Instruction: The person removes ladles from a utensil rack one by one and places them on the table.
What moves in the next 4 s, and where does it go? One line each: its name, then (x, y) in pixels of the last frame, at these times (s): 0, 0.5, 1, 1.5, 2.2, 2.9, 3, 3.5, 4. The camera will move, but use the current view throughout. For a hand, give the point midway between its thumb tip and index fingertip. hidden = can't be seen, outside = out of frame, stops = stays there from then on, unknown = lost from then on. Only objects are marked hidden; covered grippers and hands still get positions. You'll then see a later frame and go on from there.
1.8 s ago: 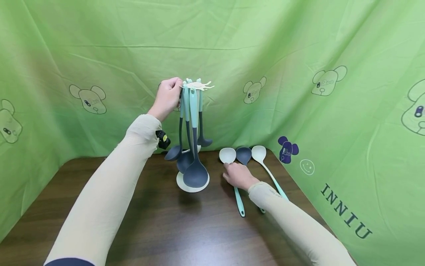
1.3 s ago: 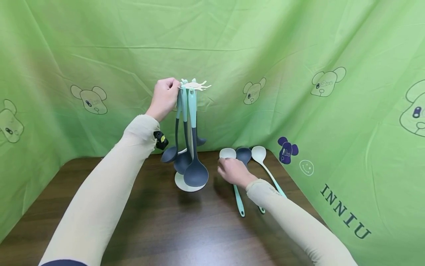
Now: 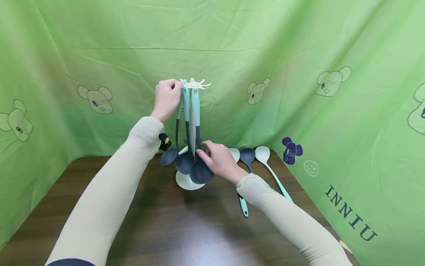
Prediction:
dark gray ladle with mint handle: (199, 142) (198, 140) (198, 139) (202, 141) (215, 144) (214, 159) (214, 163) (212, 168) (215, 172)
right hand: (203, 149) (202, 147) (203, 146) (205, 148) (217, 152) (220, 167) (218, 168) (216, 171) (218, 173)

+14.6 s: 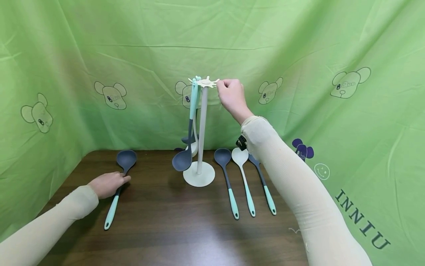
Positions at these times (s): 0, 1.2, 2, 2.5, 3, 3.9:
dark gray ladle with mint handle: (120, 188) (121, 177) stops
dark gray ladle with mint handle: (191, 129) (191, 129) (191, 128) (190, 128) (184, 125) (164, 138)
left hand: (124, 185) (181, 138) (195, 129) (194, 128) (187, 128) (170, 142)

